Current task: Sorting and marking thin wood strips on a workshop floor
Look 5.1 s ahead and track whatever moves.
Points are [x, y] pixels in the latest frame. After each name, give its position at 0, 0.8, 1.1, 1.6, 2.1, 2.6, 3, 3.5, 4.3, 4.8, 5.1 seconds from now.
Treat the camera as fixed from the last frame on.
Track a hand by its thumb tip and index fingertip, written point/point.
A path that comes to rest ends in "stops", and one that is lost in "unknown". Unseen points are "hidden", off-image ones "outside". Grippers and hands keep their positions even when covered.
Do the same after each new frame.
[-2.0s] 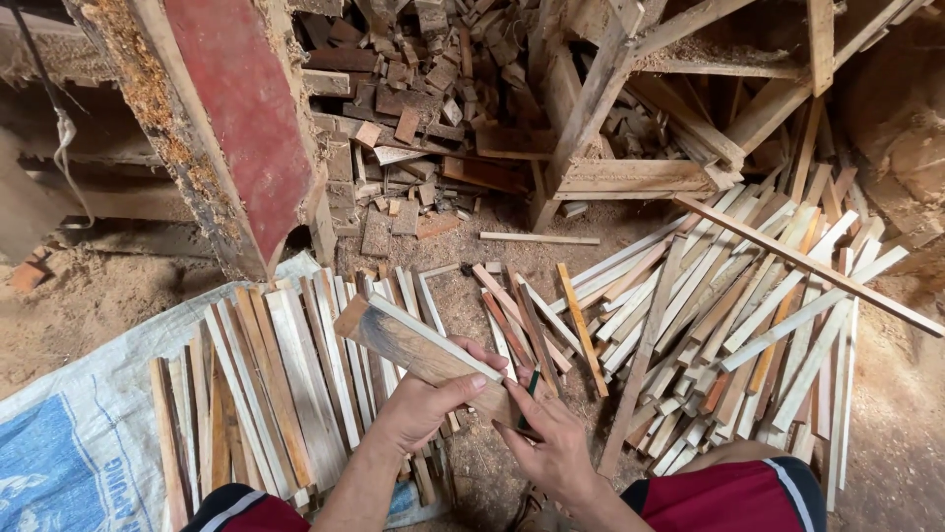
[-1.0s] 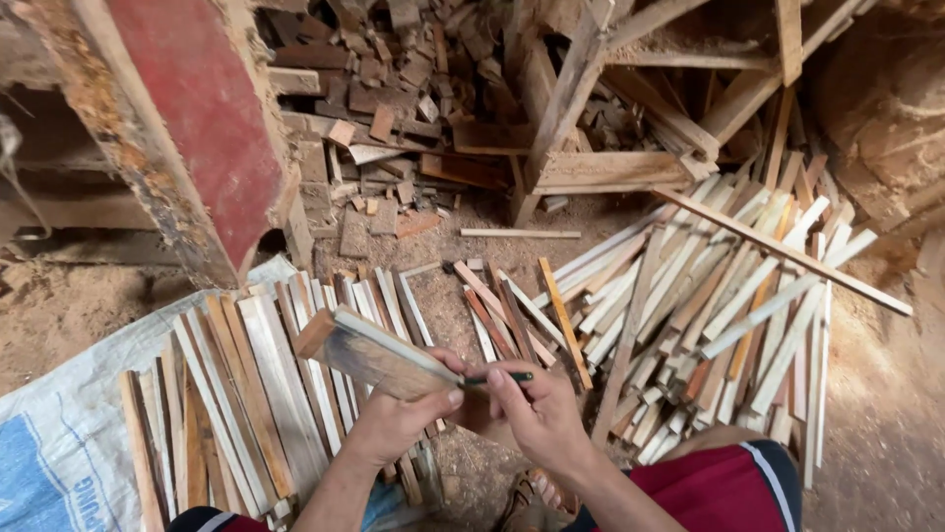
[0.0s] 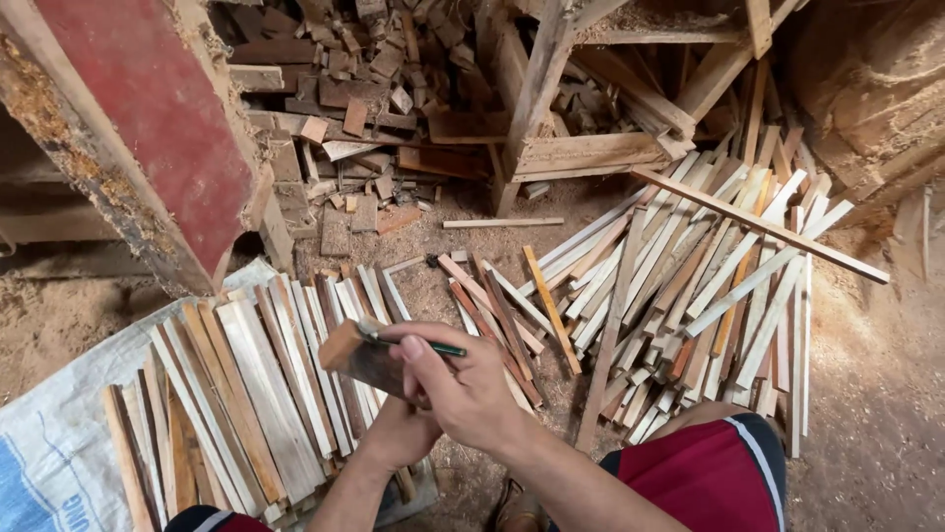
wide wooden template with end block: [372, 364] [364, 387] [298, 384] [317, 372] [409, 340] [451, 344] [438, 332] [438, 332] [489, 258] [417, 314] [390, 343]
dark green pencil: [421, 344] hidden hidden hidden hidden hidden hidden hidden hidden hidden [511, 364]
whitish wood strip: [372, 330] [385, 330] [344, 340] [353, 324] hidden hidden hidden hidden hidden hidden hidden
orange-yellow wood strip: [552, 310] [552, 310] [552, 310] [552, 310] [552, 310] [546, 286] [517, 270] [397, 295] [370, 313] [377, 315] [393, 325]
left hand: [452, 389]/[460, 356] [384, 376]/[369, 362] [298, 361]/[290, 346] [317, 348]/[312, 337] [407, 335]/[399, 320] [444, 339]/[412, 302] [438, 324]/[439, 301] [419, 311]/[426, 299] [422, 325]/[413, 320] [462, 370]/[453, 323] [466, 376]/[459, 345]
right hand: [408, 351]/[383, 336] [456, 377]/[446, 372] [382, 371]/[382, 366] [387, 361]/[385, 353] [513, 345]/[515, 336] [563, 369]/[567, 344] [532, 320]/[531, 301] [496, 378]/[489, 364] [495, 362]/[506, 336] [481, 393]/[499, 347] [482, 401]/[490, 362]

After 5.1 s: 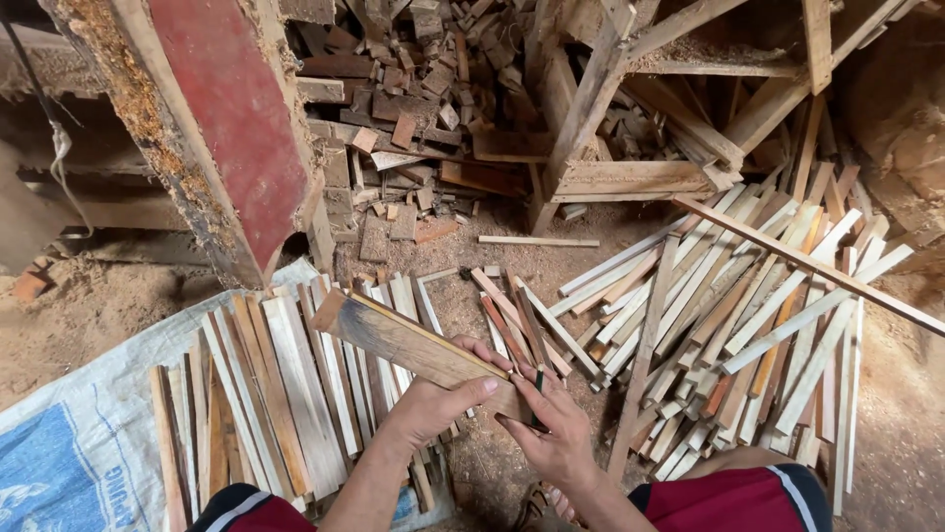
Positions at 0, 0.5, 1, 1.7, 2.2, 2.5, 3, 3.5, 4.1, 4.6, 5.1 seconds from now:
wide wooden template with end block: [421, 352] [420, 358] [413, 369] [366, 356] [421, 378] [404, 362] [395, 366] [398, 362] [319, 370] [353, 359] [525, 321]
dark green pencil: [537, 384] [552, 390] [498, 369] [555, 393] [477, 360] [484, 362] [579, 382] hidden hidden hidden hidden
orange-yellow wood strip: [428, 334] [432, 340] [418, 344] [386, 338] [432, 349] [417, 338] [416, 347] [456, 337] [366, 352] [369, 334] hidden
left hand: [494, 391]/[489, 360] [488, 390]/[484, 364] [499, 411]/[506, 398] [440, 382]/[438, 356] [496, 407]/[497, 391] [490, 404]/[494, 385] [460, 394]/[463, 361] [436, 397]/[433, 336] [325, 343]/[322, 342] [354, 342]/[357, 341] [509, 370]/[494, 348]
right hand: [505, 419]/[516, 380] [537, 394]/[546, 350] [479, 370]/[457, 369] [545, 390]/[535, 393] [466, 366]/[442, 348] [466, 358]/[446, 354] [560, 375]/[543, 366] [505, 389]/[486, 380] [390, 389]/[386, 379] [421, 381]/[407, 376] [520, 380]/[536, 361]

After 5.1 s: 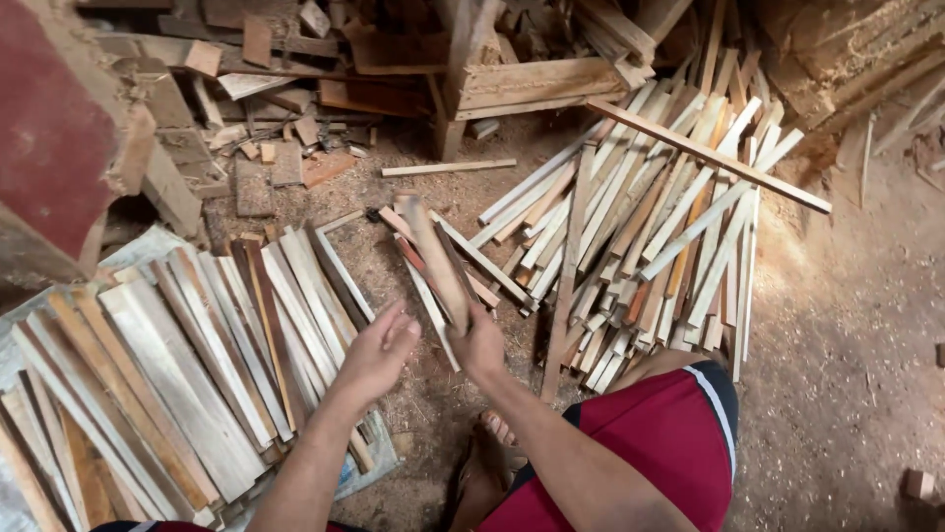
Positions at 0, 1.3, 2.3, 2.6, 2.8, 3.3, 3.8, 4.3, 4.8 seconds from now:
wide wooden template with end block: [439, 266] [418, 275] [385, 280] [390, 282] [403, 251] [330, 350] [343, 355] [294, 367] [321, 369]
dark green pencil: hidden hidden hidden hidden hidden [469, 345] [471, 351] [458, 355] [432, 355]
tan and brown wood strip: hidden [386, 311] [305, 355] [297, 328] [325, 327] [335, 324] [344, 328] [300, 342] [330, 341]
left hand: [420, 330]/[403, 306] [388, 334]/[388, 307] [194, 322]/[269, 328] [262, 305]/[299, 292] [380, 345]/[388, 326] [417, 378]/[419, 339] [423, 380]/[428, 345] [381, 390]/[381, 353] [428, 410]/[434, 349]
right hand: [442, 330]/[456, 306] [457, 375]/[469, 316] [402, 384]/[424, 338] [412, 377]/[431, 333] [441, 365]/[472, 307] [444, 396]/[443, 348] [473, 354]/[446, 323] [448, 352]/[431, 365] [418, 359]/[386, 349]

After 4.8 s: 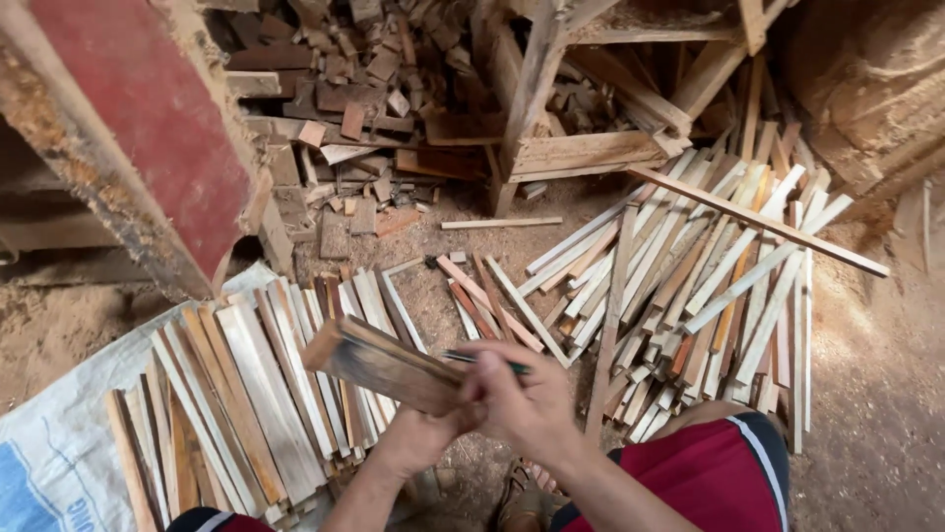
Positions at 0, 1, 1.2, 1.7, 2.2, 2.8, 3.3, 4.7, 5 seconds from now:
wide wooden template with end block: [391, 372] [380, 364] [294, 361] [312, 354] [441, 374] [449, 361] [448, 340] [396, 364] [396, 368]
dark green pencil: [490, 361] [473, 379] hidden hidden hidden hidden hidden [510, 379] [521, 397]
tan and brown wood strip: [402, 349] [406, 318] [350, 338] hidden hidden hidden hidden hidden hidden
cream and brown wood strip: [498, 303] [498, 303] [498, 303] [498, 303] [503, 314] [415, 309] [379, 310] [399, 343] [399, 349]
left hand: [482, 414]/[487, 367] [409, 379]/[392, 344] [330, 363]/[294, 344] [320, 339]/[318, 330] [442, 360]/[408, 325] [446, 343]/[449, 331] [434, 334]/[428, 325] [452, 385]/[447, 359] [452, 390]/[456, 367]
right hand: [478, 363]/[452, 351] [459, 384]/[454, 368] [387, 394]/[385, 384] [408, 363]/[407, 361] [520, 379]/[526, 365] [496, 390]/[476, 380] [467, 424]/[479, 391] [486, 421]/[493, 377] [497, 404]/[503, 350]

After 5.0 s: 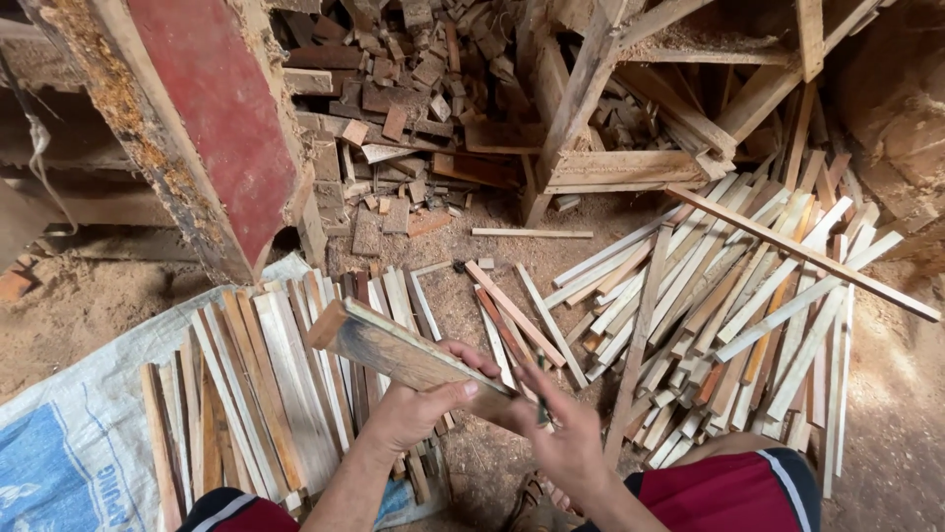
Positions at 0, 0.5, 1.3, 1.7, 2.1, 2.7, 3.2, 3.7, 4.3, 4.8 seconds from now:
wide wooden template with end block: [421, 365] [402, 361] [390, 367] [381, 363] [374, 373] [277, 372] [375, 354] [475, 361] [468, 354] [468, 354]
dark green pencil: [540, 405] [513, 384] [476, 357] [571, 385] [505, 396] hidden hidden hidden hidden hidden
cream and brown wood strip: [428, 346] [419, 341] [407, 340] [401, 341] [421, 321] [312, 345] hidden hidden hidden hidden
pinkish wood strip: [514, 313] [514, 313] [514, 313] [514, 313] [514, 313] [514, 313] [514, 313] [506, 307] [498, 273] [432, 304]
left hand: [474, 392]/[479, 369] [479, 401]/[489, 357] [473, 402]/[475, 369] [431, 384]/[438, 331] [407, 391]/[400, 330] [297, 358]/[285, 340] [391, 353]/[380, 334] [478, 356]/[446, 294] [465, 343]/[467, 335] [471, 333]/[470, 321]
right hand: [516, 410]/[525, 357] [493, 382]/[481, 404] [456, 353]/[434, 370] [552, 376]/[534, 374] [486, 389]/[468, 384] [345, 392]/[343, 377] [444, 358]/[438, 353] [552, 364]/[549, 364] [530, 336]/[530, 358] [485, 421]/[518, 380]

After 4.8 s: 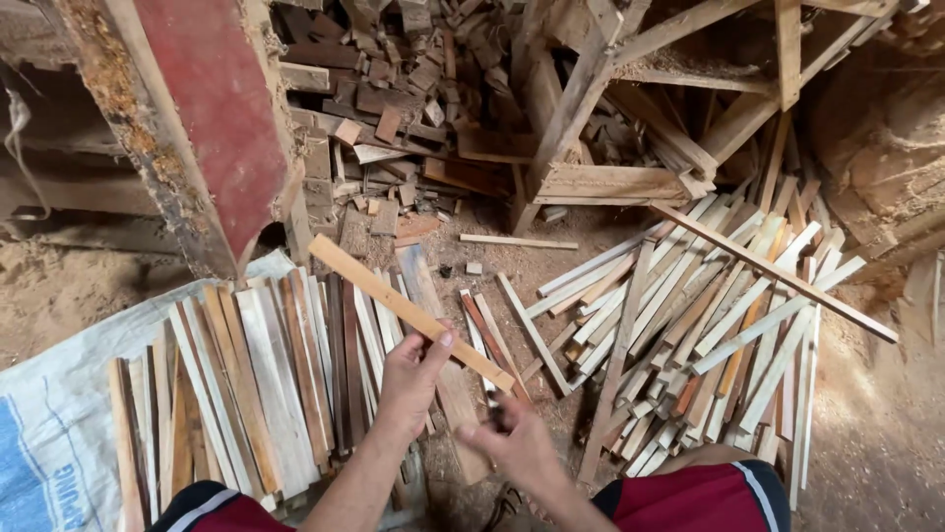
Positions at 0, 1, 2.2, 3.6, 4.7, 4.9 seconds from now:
wide wooden template with end block: [444, 362] [484, 316] [482, 317] [466, 249] [422, 359] [418, 373]
dark green pencil: hidden hidden [531, 409] [517, 355] [522, 393] [524, 405]
pinkish wood strip: [412, 313] [405, 349] [408, 346] [475, 398] [461, 368] [430, 352]
left hand: [451, 344]/[450, 331] [446, 361]/[443, 342] [448, 371]/[454, 356] [480, 414]/[488, 415] [475, 403]/[480, 370] [465, 400]/[467, 362]
right hand: [462, 434]/[496, 392] [499, 405]/[511, 375] [500, 416]/[523, 375] [482, 384]/[509, 335] [482, 435]/[499, 390] [485, 449]/[500, 402]

